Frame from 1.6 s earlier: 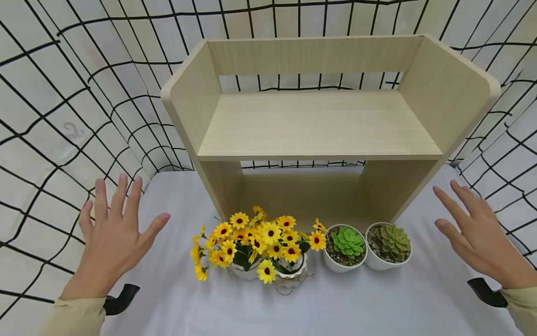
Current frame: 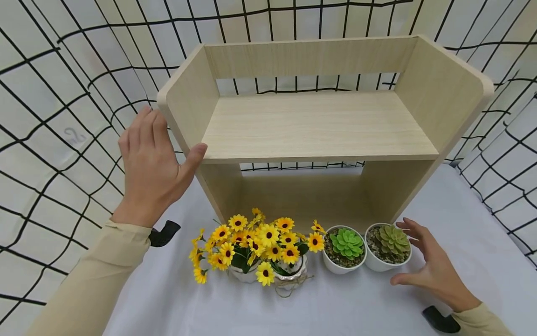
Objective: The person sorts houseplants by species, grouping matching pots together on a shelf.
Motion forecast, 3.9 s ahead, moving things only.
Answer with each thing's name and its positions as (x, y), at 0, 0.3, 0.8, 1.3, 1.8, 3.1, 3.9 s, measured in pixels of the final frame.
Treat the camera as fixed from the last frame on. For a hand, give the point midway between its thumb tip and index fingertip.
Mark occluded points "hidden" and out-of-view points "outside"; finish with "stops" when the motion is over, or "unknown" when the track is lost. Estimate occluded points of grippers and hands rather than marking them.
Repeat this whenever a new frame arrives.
olive-green succulent in white pot: (387, 248) (387, 248) (387, 247) (388, 247) (388, 247) (417, 228) (395, 159)
left hand: (179, 128) (182, 125) (175, 136) (175, 139) stops
right hand: (384, 248) (379, 247) (375, 245) (375, 245) (377, 247) (407, 228) (390, 157)

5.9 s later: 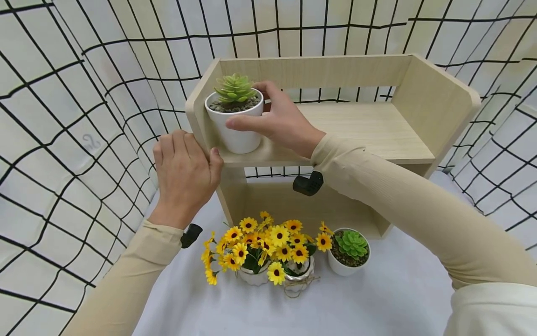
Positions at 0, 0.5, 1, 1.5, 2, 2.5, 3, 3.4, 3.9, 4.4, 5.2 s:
bright green succulent in white pot: (348, 252) (348, 252) (348, 252) (348, 252) (348, 252) (348, 252) (348, 252) (348, 252) (350, 250) (355, 243) (384, 209)
right hand: (229, 108) (259, 107) (309, 134) (341, 191) (347, 229) (348, 236) (347, 240) (343, 246) (340, 246) (346, 239) (375, 204)

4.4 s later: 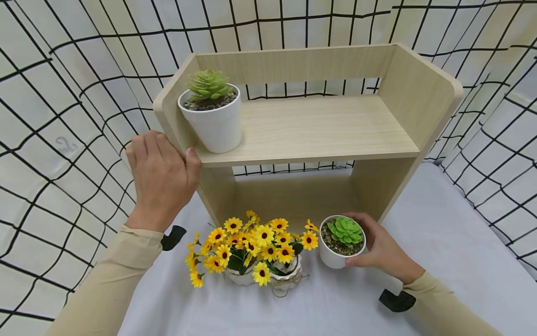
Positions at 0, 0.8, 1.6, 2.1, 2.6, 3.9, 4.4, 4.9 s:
bright green succulent in white pot: (341, 241) (367, 206) (386, 125) (381, 110) (376, 111) (373, 101) stops
right hand: (333, 237) (358, 201) (380, 115) (370, 100) (364, 102) (368, 105) (379, 139) (341, 198)

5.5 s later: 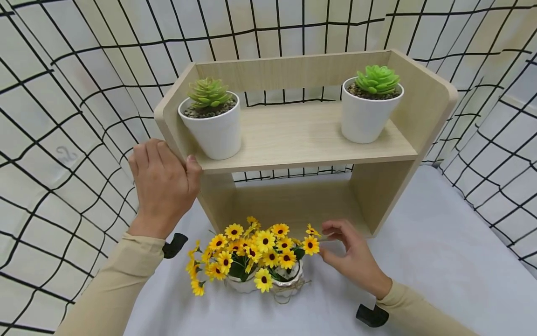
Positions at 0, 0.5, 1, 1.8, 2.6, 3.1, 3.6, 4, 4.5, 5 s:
yellow flowers in pot with twine bow: (285, 262) (285, 262) (285, 262) (285, 262) (286, 261) (286, 262) (287, 262) (289, 254) (299, 236) (315, 218)
right hand: (309, 239) (288, 257) (276, 262) (275, 263) (278, 262) (278, 263) (277, 264) (280, 256) (292, 239) (306, 222)

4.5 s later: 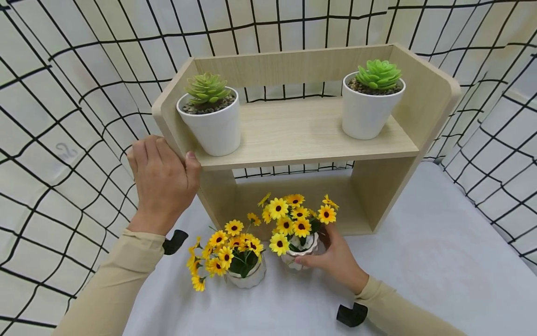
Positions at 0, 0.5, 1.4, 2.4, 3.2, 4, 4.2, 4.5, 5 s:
yellow flowers in pot with twine bow: (299, 233) (314, 215) (334, 201) (342, 196) stops
right hand: (292, 235) (306, 219) (327, 207) (335, 203) (337, 212) (271, 243) (260, 249) (249, 256) (238, 256)

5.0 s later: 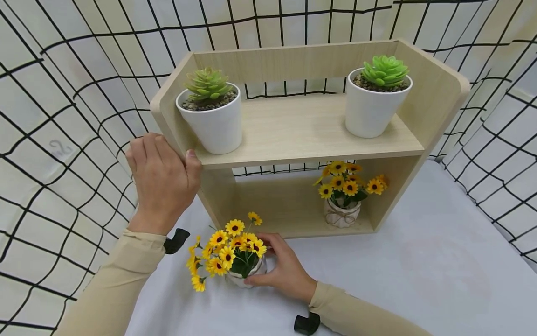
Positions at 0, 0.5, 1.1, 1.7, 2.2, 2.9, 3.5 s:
yellow flowers in white textured pot: (237, 257) (236, 256) (237, 256) (245, 247) (257, 228) (256, 217) hidden
right hand: (239, 256) (236, 256) (237, 257) (244, 249) (256, 229) (255, 219) unknown

